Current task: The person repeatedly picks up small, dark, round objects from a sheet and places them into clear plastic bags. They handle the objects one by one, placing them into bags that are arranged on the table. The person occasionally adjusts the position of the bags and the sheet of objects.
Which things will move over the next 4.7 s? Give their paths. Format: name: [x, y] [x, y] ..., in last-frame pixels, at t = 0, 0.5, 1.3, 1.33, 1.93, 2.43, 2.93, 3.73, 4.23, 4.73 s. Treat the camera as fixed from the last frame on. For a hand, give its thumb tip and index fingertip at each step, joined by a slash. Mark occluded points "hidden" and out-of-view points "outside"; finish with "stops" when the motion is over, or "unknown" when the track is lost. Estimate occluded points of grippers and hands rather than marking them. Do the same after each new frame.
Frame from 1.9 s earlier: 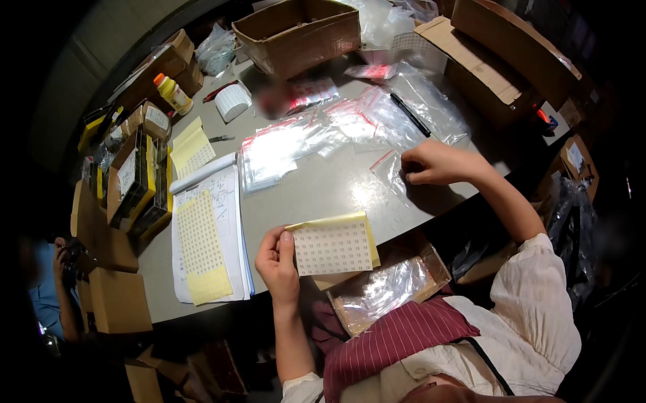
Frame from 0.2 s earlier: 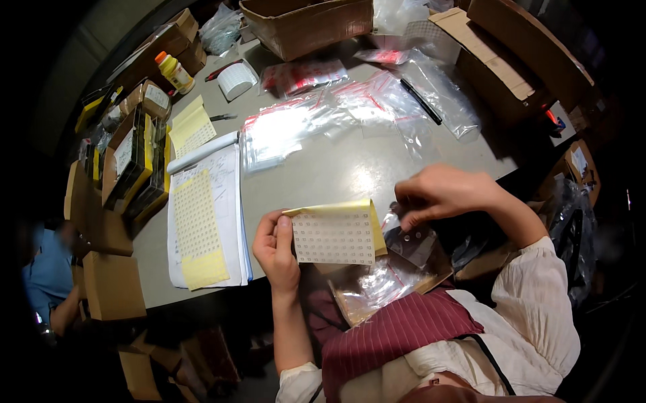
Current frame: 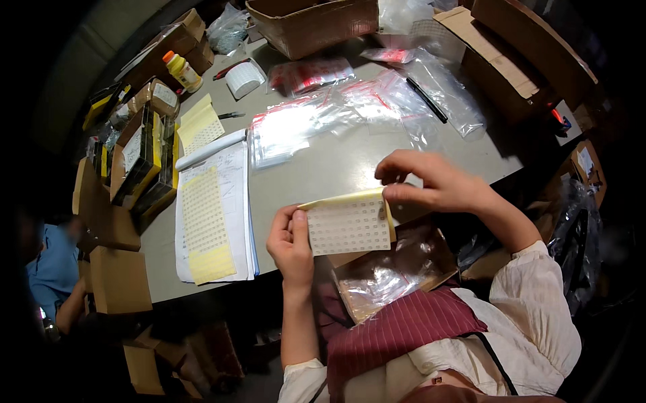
number sticker sheet with yellow backing: [346, 224] [375, 231] [382, 227] [382, 227] [386, 234] [387, 241] [380, 234] [343, 228] [333, 221] [329, 220]
small clear zip bag: [423, 135] [423, 135] [423, 135] [423, 135] [423, 135] [423, 135] [423, 135] [422, 132] [416, 245] hidden
left hand: [298, 213]/[304, 209] [344, 223]/[337, 219] [353, 216]/[351, 215] [353, 217]/[351, 216] [362, 213]/[361, 211] [356, 221]/[359, 218] [363, 211]/[360, 209] [308, 202]/[309, 207] [295, 202]/[298, 204] [291, 205]/[294, 204]
right hand: [389, 206]/[385, 182] [386, 217]/[371, 181] [400, 210]/[389, 182] [400, 211]/[389, 179] [403, 204]/[389, 195] [402, 210]/[394, 206] [399, 209]/[392, 193] [428, 139]/[433, 130] [393, 150]/[395, 129] [395, 133]/[393, 120]

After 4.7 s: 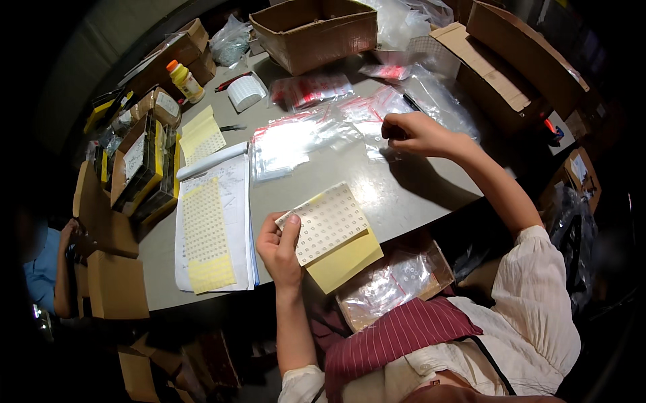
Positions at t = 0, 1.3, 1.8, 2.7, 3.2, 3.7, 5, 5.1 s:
number sticker sheet with yellow backing: [329, 232] [367, 246] [369, 244] [344, 234] [326, 237] stops
small clear zip bag: hidden hidden hidden hidden [414, 145] [401, 181] [398, 214] [397, 210]
left hand: [292, 217]/[296, 216] [339, 221]/[340, 225] [340, 215]/[341, 221] [308, 212]/[311, 212] [289, 220]/[292, 222] stops
right hand: [393, 148]/[392, 136] [390, 213]/[385, 201] [385, 208]/[383, 198] [416, 152]/[418, 144] [417, 168]/[420, 159] [418, 176]/[421, 174] [423, 219]/[411, 202] [419, 215]/[412, 199]

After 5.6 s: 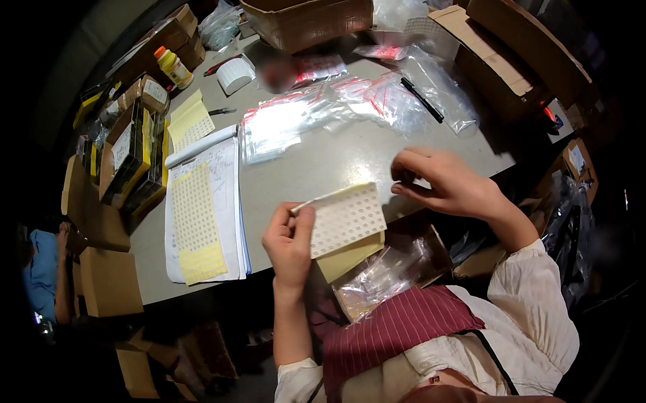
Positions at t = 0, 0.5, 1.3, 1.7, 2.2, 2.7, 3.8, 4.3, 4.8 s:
number sticker sheet with yellow backing: [345, 227] [370, 239] [356, 222] [259, 228] [304, 231] [306, 233] [330, 222] [375, 229] [384, 245]
pile of clear zip bags: [386, 101] [386, 101] [386, 101] [386, 101] [386, 101] [386, 101] [394, 109] [384, 124] [384, 124]
small clear zip bag: hidden hidden [396, 164] [366, 212] [364, 183] [382, 239] hidden hidden hidden
left hand: [307, 209]/[310, 211] [347, 205]/[339, 218] [319, 201]/[320, 207] [247, 218]/[260, 213] [254, 210]/[274, 199] [258, 207]/[274, 212] [275, 204]/[290, 206] [332, 214]/[343, 209] [363, 218]/[357, 229]
right hand: [402, 195]/[404, 177] [376, 210]/[369, 196] [412, 163]/[413, 157] [401, 217]/[385, 209] [393, 189]/[392, 178] [394, 203]/[399, 177] [410, 154]/[414, 122] [422, 191]/[413, 176] [391, 223]/[379, 207]

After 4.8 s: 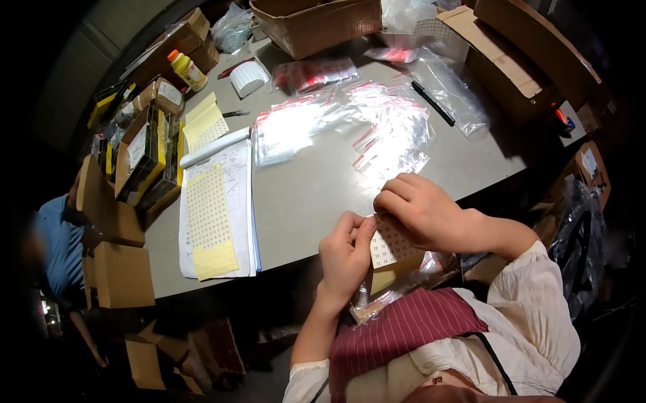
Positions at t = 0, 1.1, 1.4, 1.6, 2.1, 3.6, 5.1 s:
number sticker sheet with yellow backing: [392, 247] [355, 250] [353, 251] [356, 249] [365, 256] [368, 244] [361, 241]
small clear zip bag: [380, 177] [392, 203] [401, 217] hidden hidden hidden hidden
small clear zip bag: hidden [374, 172] [374, 172] [378, 183] [388, 211] hidden hidden
small clear zip bag: hidden hidden hidden hidden [395, 152] [402, 197] hidden
left hand: [371, 220]/[366, 230] [316, 216]/[319, 227] [313, 216]/[317, 227] [316, 216]/[320, 225] [325, 226]/[329, 232] [322, 215]/[330, 219] [310, 219]/[320, 220]
right hand: [399, 225]/[387, 209] [404, 205]/[406, 177] [419, 217]/[421, 197] [409, 187]/[405, 175] [414, 197]/[418, 174] [421, 200]/[433, 171] [434, 213]/[423, 196]

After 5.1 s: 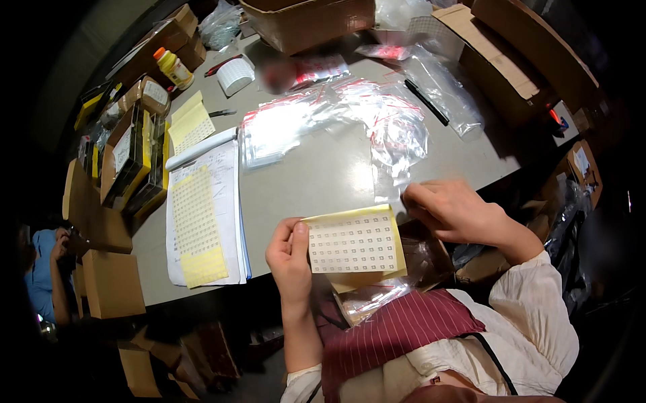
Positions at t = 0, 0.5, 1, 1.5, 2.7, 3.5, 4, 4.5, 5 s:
number sticker sheet with yellow backing: [353, 245] [331, 255] [341, 243] [382, 239] [386, 244] [379, 245] [372, 243] [348, 230] [345, 228]
small clear zip bag: hidden hidden hidden hidden hidden hidden [395, 151] [395, 147] [396, 201]
left hand: [300, 223]/[310, 224] [274, 235]/[285, 234] [286, 234]/[296, 233] [293, 242]/[329, 210] [365, 234]/[361, 228] [363, 219]/[353, 232] [349, 209]/[337, 228] [314, 205]/[307, 223] [309, 208]/[305, 223]
right hand: [427, 215]/[417, 198] [408, 179]/[411, 167] [413, 232]/[383, 183] [404, 215]/[389, 202] [404, 221]/[398, 210] [399, 217]/[391, 202] [388, 216]/[378, 203] [409, 142]/[416, 133] [411, 207]/[427, 190]

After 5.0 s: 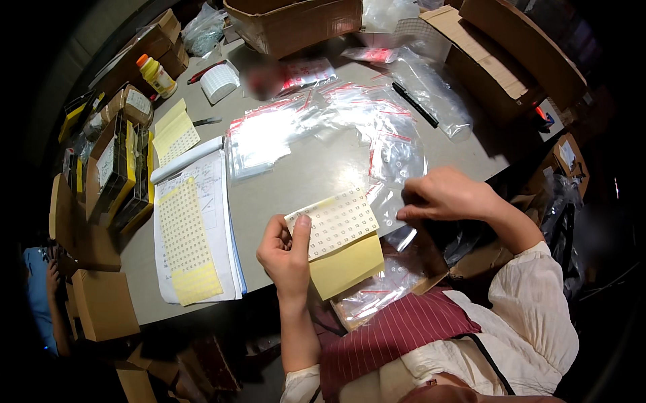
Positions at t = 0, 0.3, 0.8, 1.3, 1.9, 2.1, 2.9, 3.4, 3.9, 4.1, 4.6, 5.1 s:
small clear zip bag: [396, 161] [390, 160] [393, 161] [413, 250] hidden hidden hidden hidden hidden hidden hidden hidden
small clear zip bag: hidden hidden hidden hidden hidden hidden hidden hidden [388, 150] [392, 159] [398, 217] hidden
left hand: [301, 218]/[298, 234] [287, 221]/[291, 226] [283, 221]/[287, 226] [285, 223]/[287, 219] [311, 224]/[305, 240] [310, 225]/[304, 242] [304, 219]/[302, 235] [303, 220]/[300, 238] [295, 220]/[295, 235] [292, 222]/[295, 232] [300, 223]/[299, 233] [304, 217]/[303, 236]
right hand: [404, 212]/[419, 193] [413, 166]/[413, 149] [414, 167]/[424, 144] [423, 224]/[412, 192] [379, 215]/[375, 198] [366, 215]/[361, 203] [388, 203]/[387, 190] [417, 189]/[424, 168] [398, 157]/[401, 144] [402, 169]/[411, 150] [385, 211]/[386, 193] [371, 210]/[371, 203]

